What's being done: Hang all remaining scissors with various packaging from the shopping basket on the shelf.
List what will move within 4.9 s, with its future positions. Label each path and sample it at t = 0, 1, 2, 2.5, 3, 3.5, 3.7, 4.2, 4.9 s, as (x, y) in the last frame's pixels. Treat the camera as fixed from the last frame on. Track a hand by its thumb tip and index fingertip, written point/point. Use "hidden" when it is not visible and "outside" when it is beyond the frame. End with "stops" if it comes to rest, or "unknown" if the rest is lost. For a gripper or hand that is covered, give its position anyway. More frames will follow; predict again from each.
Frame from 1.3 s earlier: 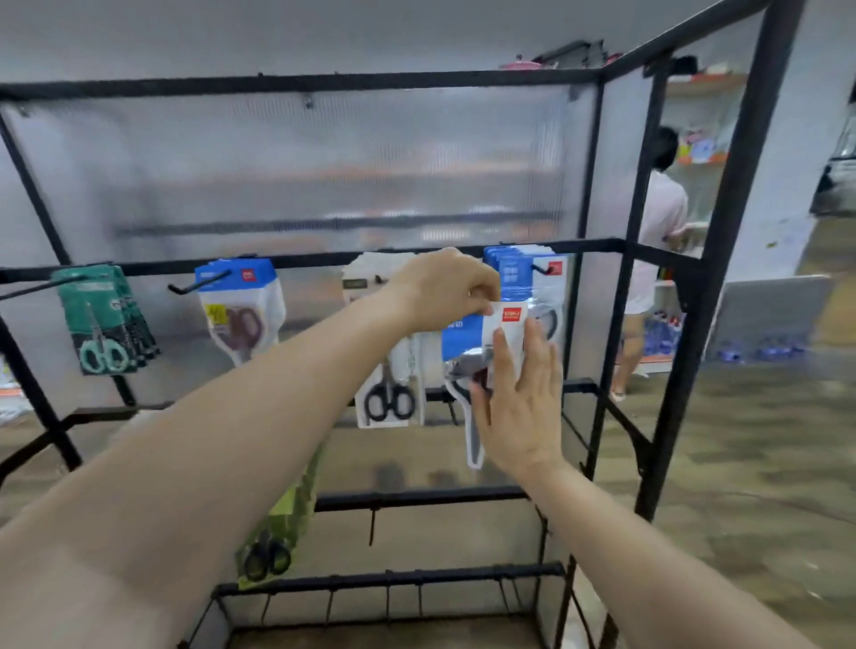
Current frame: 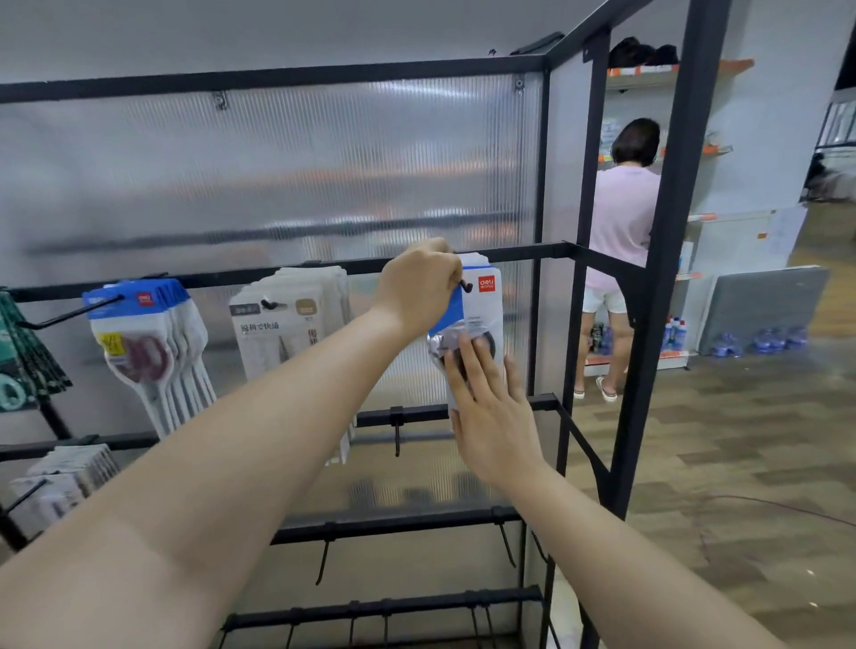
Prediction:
gray-handled scissors in blue and clear pack: (469, 340) hidden hidden hidden hidden hidden hidden hidden (469, 357)
red-handled scissors in blue and clear pack: hidden outside outside outside outside outside outside outside (151, 645)
left hand: (447, 269)/(449, 275) outside/(224, 629) outside outside outside outside outside outside (111, 603)/(124, 607)
right hand: (458, 417)/(457, 355) (284, 641)/(282, 576) outside outside outside outside outside outside (202, 613)/(202, 591)

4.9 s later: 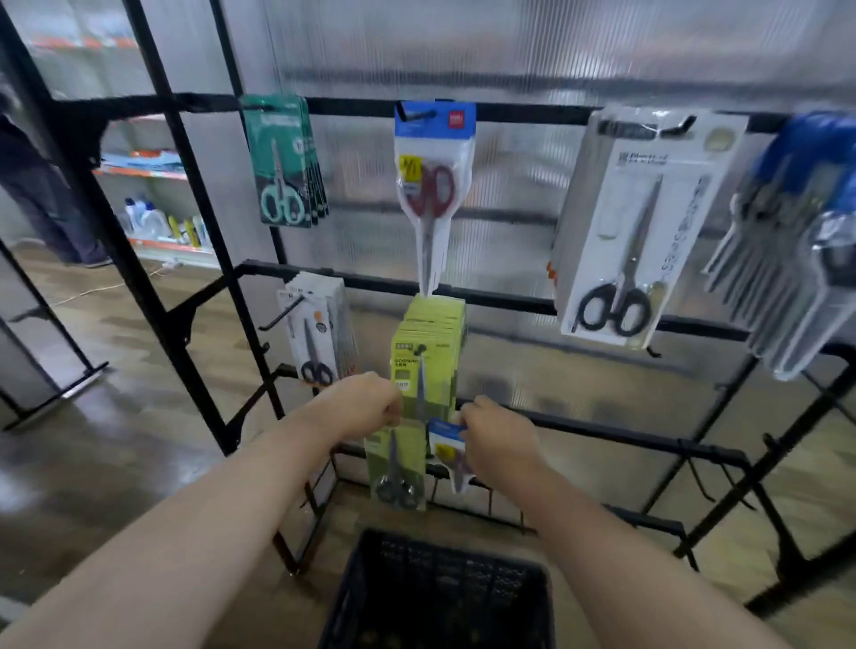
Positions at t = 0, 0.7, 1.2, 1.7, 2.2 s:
black scissors on yellow-green card: (396, 464) (413, 406) stops
red-handled scissors in blue and clear pack: (452, 455) (461, 397) (445, 297) (384, 167) (394, 167)
left hand: (391, 411)/(393, 417) (415, 334)/(426, 335) (387, 290)/(391, 285) (377, 219)/(394, 199) (363, 238)/(371, 187)
right hand: (467, 443)/(463, 425) (471, 367)/(472, 364) (459, 244)/(452, 245) (406, 77)/(403, 88) (436, 112)/(443, 88)

